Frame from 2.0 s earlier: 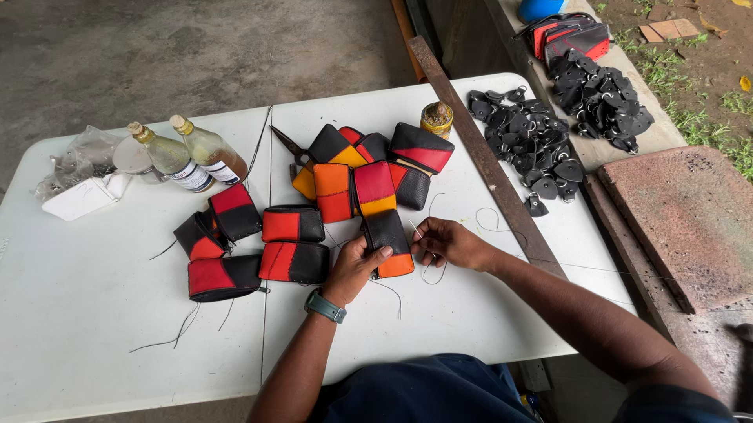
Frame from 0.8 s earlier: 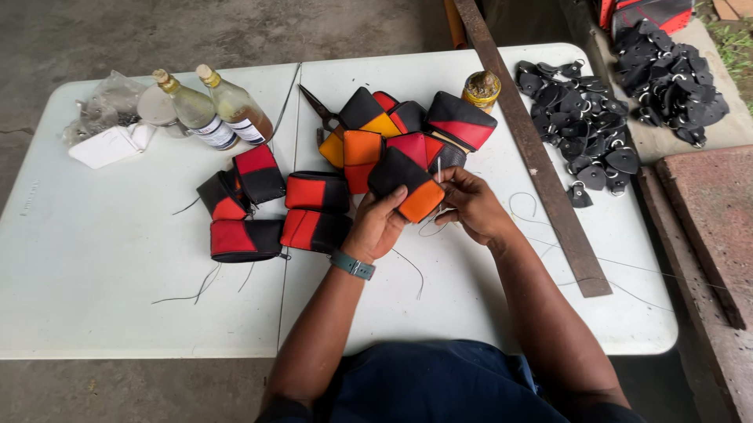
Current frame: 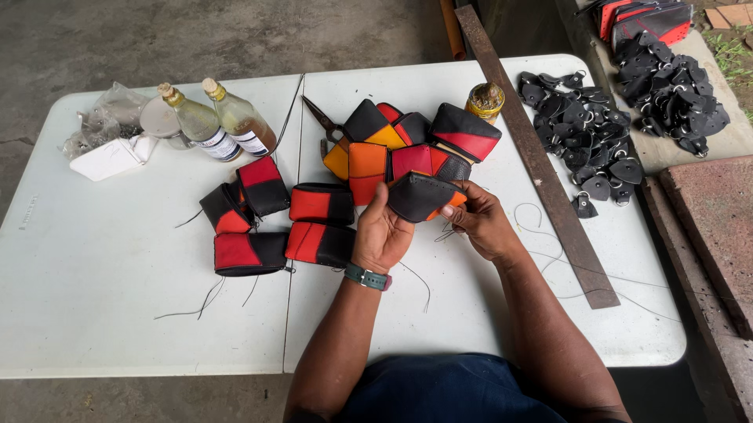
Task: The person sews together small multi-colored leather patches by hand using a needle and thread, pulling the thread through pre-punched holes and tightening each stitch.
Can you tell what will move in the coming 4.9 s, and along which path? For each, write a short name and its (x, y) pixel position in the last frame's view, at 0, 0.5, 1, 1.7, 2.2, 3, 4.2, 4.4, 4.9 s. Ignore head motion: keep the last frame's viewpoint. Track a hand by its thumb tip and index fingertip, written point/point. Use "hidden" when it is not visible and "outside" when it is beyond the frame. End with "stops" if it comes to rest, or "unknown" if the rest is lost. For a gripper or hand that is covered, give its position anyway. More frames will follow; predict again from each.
orange and black leather pouch: (424, 197) (437, 206) (437, 212) (420, 237) (434, 257) (434, 257) (383, 216) (396, 197) (409, 187)
sewing needle with dark thread: (454, 209) (459, 193) (466, 200) (550, 73) (542, 68) (612, 18) (530, 198) (444, 230) (430, 219)
left hand: (378, 184)/(406, 178) (394, 194)/(439, 197) (429, 214)/(435, 192) (437, 256)/(417, 258) (488, 182)/(468, 154) (488, 216)/(483, 214) (378, 220)/(361, 186) (379, 200)/(372, 175) (415, 204)/(402, 179)
right hand: (443, 208)/(440, 190) (465, 192)/(447, 183) (455, 202)/(445, 193) (538, 91)/(503, 97) (526, 91)/(494, 92) outside (534, 163)/(525, 142) (452, 233)/(439, 219) (434, 233)/(428, 228)

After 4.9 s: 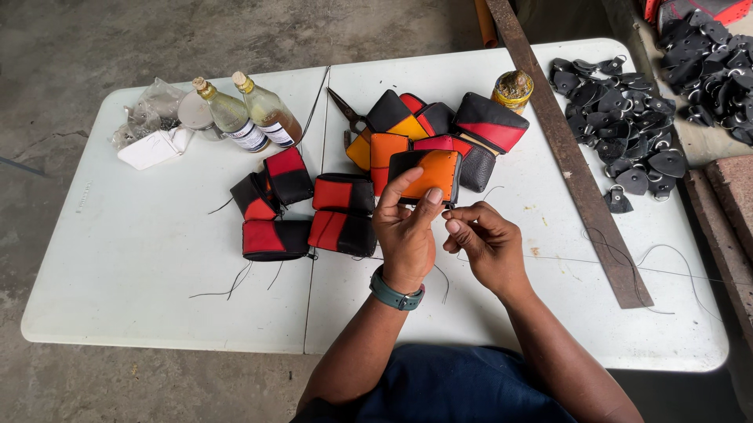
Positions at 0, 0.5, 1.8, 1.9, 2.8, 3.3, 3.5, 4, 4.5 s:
orange and black leather pouch: (425, 177) (437, 188) (426, 195) (422, 195) (420, 196) (416, 186) (412, 185) (359, 175) (414, 165)
sewing needle with dark thread: (448, 211) (457, 218) hidden hidden (506, 86) (440, 192) (431, 193) (440, 194) (448, 196)
left hand: (433, 195)/(421, 171) (444, 203)/(437, 186) (426, 208)/(421, 191) (423, 208)/(418, 191) (419, 204)/(414, 187) (429, 201)/(421, 175) (425, 201)/(423, 175) (378, 191)/(369, 166) (435, 190)/(431, 159)
right hand: (452, 225)/(446, 220) (465, 223)/(463, 225) (503, 81)/(513, 75) (500, 82)/(500, 74) (506, 89)/(511, 81) (441, 203)/(440, 182) (431, 202)/(436, 191) (536, 173)/(545, 145) (458, 208)/(461, 192)

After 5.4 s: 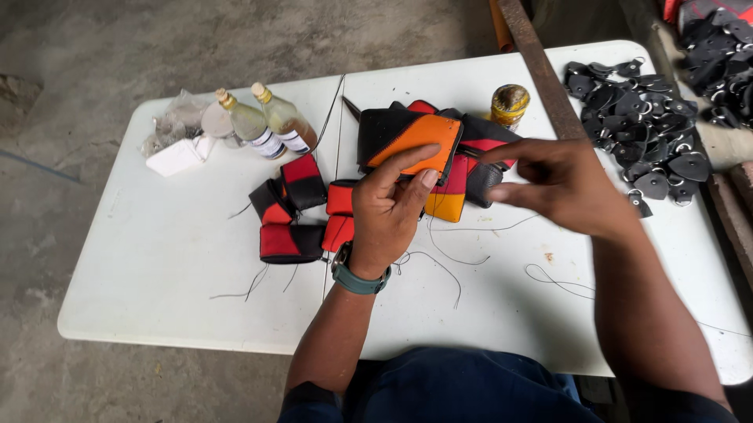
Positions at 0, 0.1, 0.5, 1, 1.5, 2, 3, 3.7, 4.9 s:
orange and black leather pouch: (411, 143) (413, 142) (391, 135) (378, 128) (381, 109) (420, 117) (412, 135) (425, 167) (444, 191)
sewing needle with dark thread: hidden hidden hidden hidden hidden (458, 192) (466, 185) hidden (459, 226)
left hand: (434, 176)/(433, 150) (438, 174)/(437, 147) (414, 166)/(411, 139) (398, 152)/(394, 128) (383, 141)/(376, 117) (425, 156)/(422, 132) (431, 171)/(433, 150) (437, 197)/(436, 171) (447, 226)/(450, 199)
right hand: (501, 200)/(498, 169) (461, 196)/(461, 182) (638, 130)/(630, 128) (678, 189)/(680, 172) (605, 286)/(592, 269) (455, 203)/(447, 177) (476, 195)/(474, 192) (523, 147)/(509, 115) (470, 229)/(465, 228)

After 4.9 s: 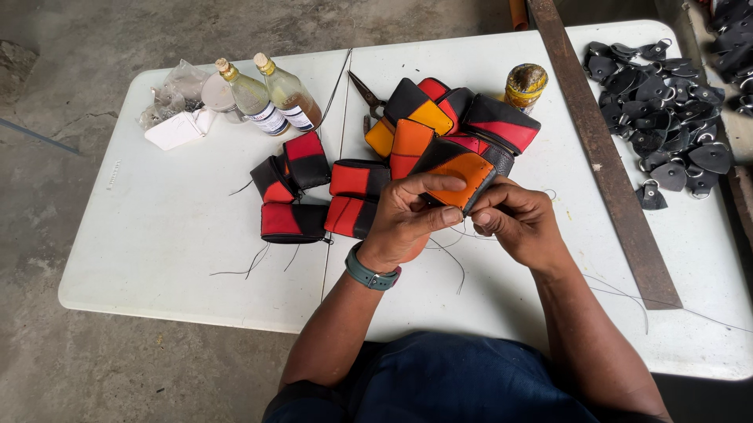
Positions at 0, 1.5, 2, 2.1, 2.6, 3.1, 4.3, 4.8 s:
orange and black leather pouch: (454, 175) (452, 179) (438, 173) (438, 171) (441, 164) (445, 173) (429, 161) (387, 167)
sewing needle with dark thread: (467, 213) (446, 191) (439, 195) (440, 192) (446, 194) (431, 185) (438, 199) (446, 195)
left hand: (456, 212)/(460, 184) (456, 209)/(456, 182) (448, 210)/(450, 187) (449, 207)/(451, 183) (455, 209)/(456, 185) (442, 206)/(448, 181) (455, 200)/(446, 167) (411, 195)/(409, 174)
right hand: (479, 216)/(474, 214) (480, 217)/(476, 206) (488, 216)/(482, 207) (490, 234)/(481, 208) (470, 213)/(469, 200) (491, 208)/(486, 204) (450, 205)/(450, 195) (540, 193)/(541, 164)

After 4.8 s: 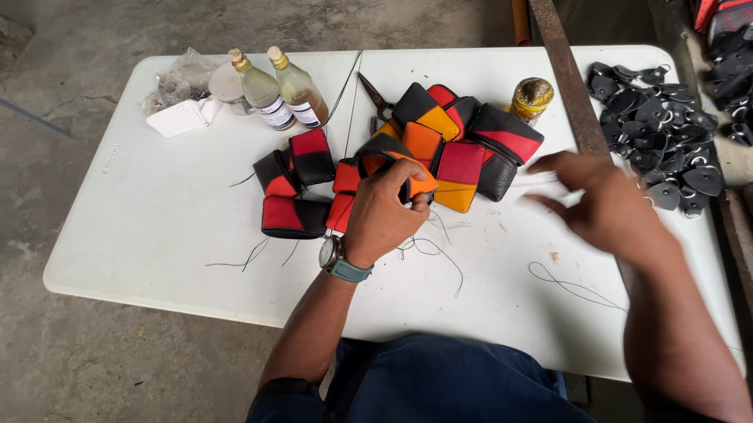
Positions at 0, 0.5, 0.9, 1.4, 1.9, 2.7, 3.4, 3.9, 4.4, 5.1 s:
orange and black leather pouch: (398, 167) (425, 153) (400, 148) (428, 152) (426, 153) (436, 163) (424, 172) (443, 179) (424, 174) (463, 207)
sewing needle with dark thread: (455, 197) (462, 195) (466, 198) (472, 202) (471, 199) (469, 194) hidden hidden (513, 219) (522, 115)
left hand: (420, 195)/(419, 174) (457, 195)/(460, 168) (429, 188)/(431, 161) (460, 196)/(463, 165) (453, 195)/(457, 166) (466, 200)/(467, 167) (445, 210)/(444, 181) (454, 217)/(451, 182) (440, 210)/(438, 178) (469, 242)/(460, 216)
right hand: (544, 201)/(547, 174) (463, 208)/(470, 196) (678, 129)/(687, 87) (470, 201)/(474, 195) (497, 204)/(507, 190) (477, 205)/(478, 196) (684, 106)/(708, 93) (487, 245)/(485, 195) (527, 195)/(516, 207) (512, 119)/(497, 139)

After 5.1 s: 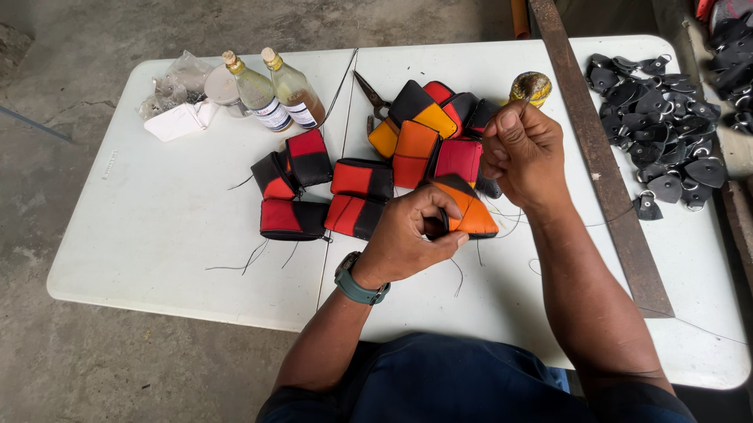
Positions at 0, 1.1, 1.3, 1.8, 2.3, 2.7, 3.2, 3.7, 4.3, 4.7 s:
orange and black leather pouch: (460, 207) (462, 191) (462, 197) (467, 196) (465, 202) (465, 205) (427, 163) (442, 170) (443, 167) (453, 179)
sewing needle with dark thread: (518, 113) (485, 140) (489, 139) (500, 138) (488, 154) (523, 146) (578, 134) (517, 162) (463, 187) (467, 210)
left hand: (466, 242)/(457, 216) (469, 194)/(465, 188) (449, 179)/(447, 179) (377, 185)/(368, 171) (460, 178)/(473, 171) (458, 221)/(464, 193) (430, 180)/(426, 160) (436, 186)/(425, 157) (444, 188)/(432, 166) (445, 200)/(436, 179)
right hand: (507, 117)/(493, 137) (506, 141)/(486, 152) (512, 132)/(492, 145) (518, 137)/(504, 146) (503, 152)/(497, 160) (513, 129)/(501, 144) (557, 137)/(538, 160) (534, 164)/(531, 149) (482, 207)/(470, 188) (476, 204)/(468, 199)

